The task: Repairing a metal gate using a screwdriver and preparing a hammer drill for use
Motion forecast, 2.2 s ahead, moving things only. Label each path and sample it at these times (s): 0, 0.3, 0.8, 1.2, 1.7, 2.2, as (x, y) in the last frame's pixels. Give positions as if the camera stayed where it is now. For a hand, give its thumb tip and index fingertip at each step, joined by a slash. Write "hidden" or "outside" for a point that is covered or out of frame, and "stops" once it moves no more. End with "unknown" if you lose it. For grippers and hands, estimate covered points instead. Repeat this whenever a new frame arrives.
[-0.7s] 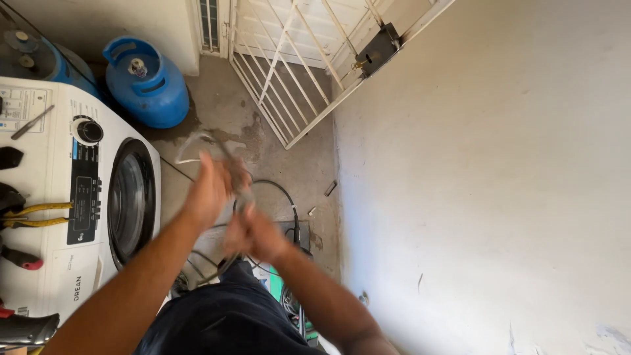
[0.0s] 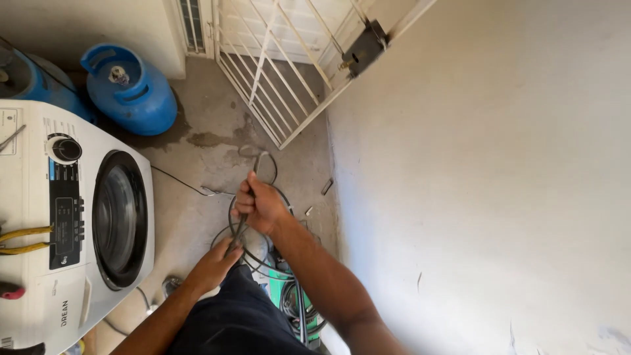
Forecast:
long gray power cable: (250, 187) (206, 206) (190, 188) (158, 184) (230, 167) (264, 153)
left hand: (236, 247)/(239, 243) (205, 250)/(207, 261) (162, 193)/(196, 200) (161, 156)/(174, 186) (218, 219)/(217, 258) (230, 235)/(237, 257)
right hand: (248, 171)/(244, 190) (210, 250)/(199, 235) (172, 256)/(163, 269) (176, 265)/(145, 263) (237, 168)/(207, 180) (285, 128)/(247, 137)

